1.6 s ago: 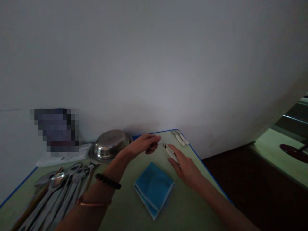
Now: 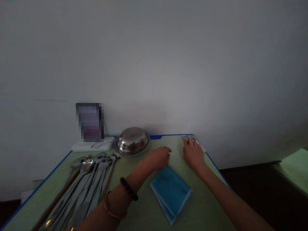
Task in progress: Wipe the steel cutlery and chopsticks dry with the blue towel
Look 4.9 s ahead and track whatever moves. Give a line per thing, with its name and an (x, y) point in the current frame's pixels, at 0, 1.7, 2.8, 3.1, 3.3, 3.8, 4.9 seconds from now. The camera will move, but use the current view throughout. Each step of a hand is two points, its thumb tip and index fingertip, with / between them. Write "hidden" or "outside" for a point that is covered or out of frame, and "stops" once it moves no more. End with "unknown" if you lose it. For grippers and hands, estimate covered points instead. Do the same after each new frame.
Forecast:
blue towel: (171, 192) (151, 184) (146, 174) (142, 160) (149, 154) (147, 136) (153, 166)
white-handled steel utensil: (186, 141) (174, 153) stops
wooden chopstick: (62, 192) hidden (58, 192) (77, 165) (81, 165) (90, 166) (82, 161)
right hand: (186, 146)/(183, 139) (115, 198)/(121, 177) (120, 168)/(116, 160) (111, 153)/(112, 151) (115, 154)/(122, 144) (116, 153)/(115, 144) (102, 166)/(110, 163)

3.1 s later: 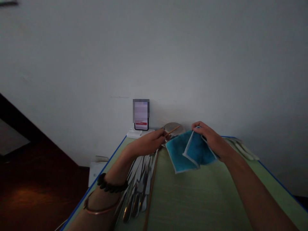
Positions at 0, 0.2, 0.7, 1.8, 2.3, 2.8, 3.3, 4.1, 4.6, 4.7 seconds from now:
blue towel: (191, 151) (198, 148) (200, 128) (205, 157) (208, 159) (206, 155) (205, 151) (204, 149) (201, 133) (199, 128)
wooden chopstick: (161, 139) (164, 139) (171, 141) (166, 135) (169, 136) (171, 136) (171, 133) (172, 133) (171, 128) (177, 129)
left hand: (168, 138)/(170, 142) (169, 138)/(171, 143) (174, 141)/(171, 150) (172, 138)/(168, 142) (173, 139)/(173, 139) (173, 139)/(168, 141) (170, 136)/(166, 138) (173, 135)/(166, 140) (169, 132)/(164, 139) (177, 131)/(172, 141)
right hand: (194, 131)/(191, 131) (197, 133)/(198, 127) (205, 130)/(203, 122) (190, 140)/(189, 141) (192, 140)/(189, 141) (190, 139)/(190, 139) (192, 134)/(193, 134) (195, 131)/(194, 128) (207, 118)/(203, 117) (216, 111)/(208, 112)

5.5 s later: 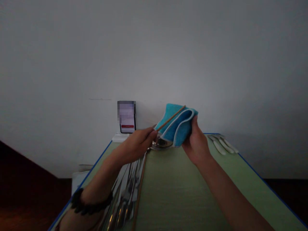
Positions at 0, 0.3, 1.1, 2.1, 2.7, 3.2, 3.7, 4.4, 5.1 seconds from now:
blue towel: (177, 124) (172, 130) (180, 122) (178, 127) (179, 124) (178, 127) (182, 146) (185, 164) (184, 165)
wooden chopstick: (161, 127) (165, 145) (157, 135) (161, 141) (161, 140) (159, 140) (151, 139) (159, 146) (160, 148)
left hand: (157, 134)/(154, 143) (170, 147)/(169, 155) (148, 141)/(147, 145) (154, 150)/(149, 157) (155, 148)/(151, 155) (153, 148)/(150, 154) (137, 143)/(133, 149) (151, 146)/(147, 152) (156, 148)/(154, 152)
right hand: (195, 116)/(184, 114) (189, 120)/(179, 121) (195, 115)/(188, 115) (192, 121)/(186, 120) (195, 119)/(189, 119) (192, 121)/(187, 120) (184, 134)/(181, 136) (172, 149)/(173, 151) (171, 152)/(170, 151)

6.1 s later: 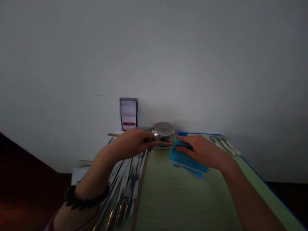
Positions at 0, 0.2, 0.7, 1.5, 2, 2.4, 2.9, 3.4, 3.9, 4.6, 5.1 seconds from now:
blue towel: (188, 160) (188, 161) (190, 142) (198, 127) (195, 128) (193, 125) (190, 126) (183, 129) (186, 135) (185, 168) (193, 159)
wooden chopstick: (157, 142) (161, 142) (159, 138) (170, 145) (168, 147) (166, 145) (167, 145) (167, 145) (158, 136) (161, 147) (160, 142)
left hand: (158, 144)/(157, 146) (159, 144)/(158, 145) (149, 142)/(148, 147) (166, 152)/(163, 163) (158, 164)/(155, 166) (153, 161)/(153, 167) (153, 162)/(149, 170) (157, 162)/(153, 168) (145, 146)/(144, 150) (157, 147)/(154, 149) (147, 144)/(144, 149)
right hand: (177, 149)/(176, 148) (177, 148)/(178, 149) (192, 124)/(190, 127) (212, 117)/(203, 117) (207, 118)/(200, 120) (210, 118)/(201, 116) (207, 119)/(199, 118) (198, 119)/(191, 119) (193, 124)/(189, 126) (173, 152)/(171, 153) (182, 144)/(185, 149)

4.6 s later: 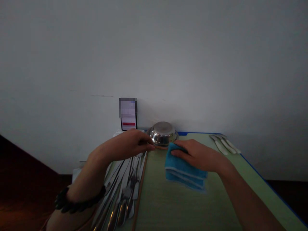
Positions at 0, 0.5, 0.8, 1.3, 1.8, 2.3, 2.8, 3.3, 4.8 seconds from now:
blue towel: (185, 168) (193, 159) (191, 165) (193, 160) (199, 162) (187, 163) (195, 162) (187, 160) (187, 164)
wooden chopstick: (161, 148) (160, 142) (161, 146) (161, 142) (158, 144) (163, 146) (159, 142) (164, 144) (164, 145)
left hand: (156, 147)/(154, 149) (147, 144)/(143, 149) (153, 147)/(149, 151) (152, 143)/(148, 146) (144, 144)/(137, 151) (158, 146)/(150, 151) (145, 141)/(148, 142) (161, 147)/(158, 150) (161, 146)/(159, 150)
right hand: (172, 152)/(171, 153) (182, 144)/(185, 149) (176, 150)/(178, 152) (181, 146)/(184, 149) (185, 148)/(185, 150) (173, 151)/(175, 151) (182, 149)/(182, 151) (175, 149)/(175, 148) (174, 150)/(176, 150)

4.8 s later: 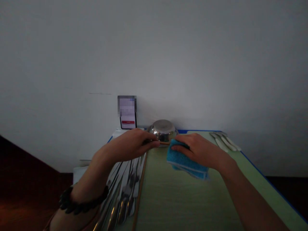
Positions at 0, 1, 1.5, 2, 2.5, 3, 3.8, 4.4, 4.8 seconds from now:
blue towel: (186, 161) (192, 156) (191, 157) (185, 158) (194, 156) (186, 159) (190, 158) (186, 150) (185, 128)
wooden chopstick: (163, 143) (158, 139) (155, 139) (159, 138) (157, 139) (161, 142) (158, 141) (156, 136) (168, 134)
left hand: (160, 144)/(158, 148) (149, 143)/(146, 146) (155, 140)/(150, 145) (157, 139)/(153, 141) (146, 141)/(142, 145) (157, 143)/(152, 146) (146, 142)/(139, 148) (144, 139)/(138, 146) (165, 138)/(162, 149)
right hand: (173, 148)/(175, 148) (180, 142)/(183, 144) (180, 143)/(181, 146) (174, 145)/(176, 145) (181, 143)/(184, 145) (173, 147)/(175, 148) (178, 145)/(179, 147) (181, 133)/(181, 136) (201, 116)/(191, 119)

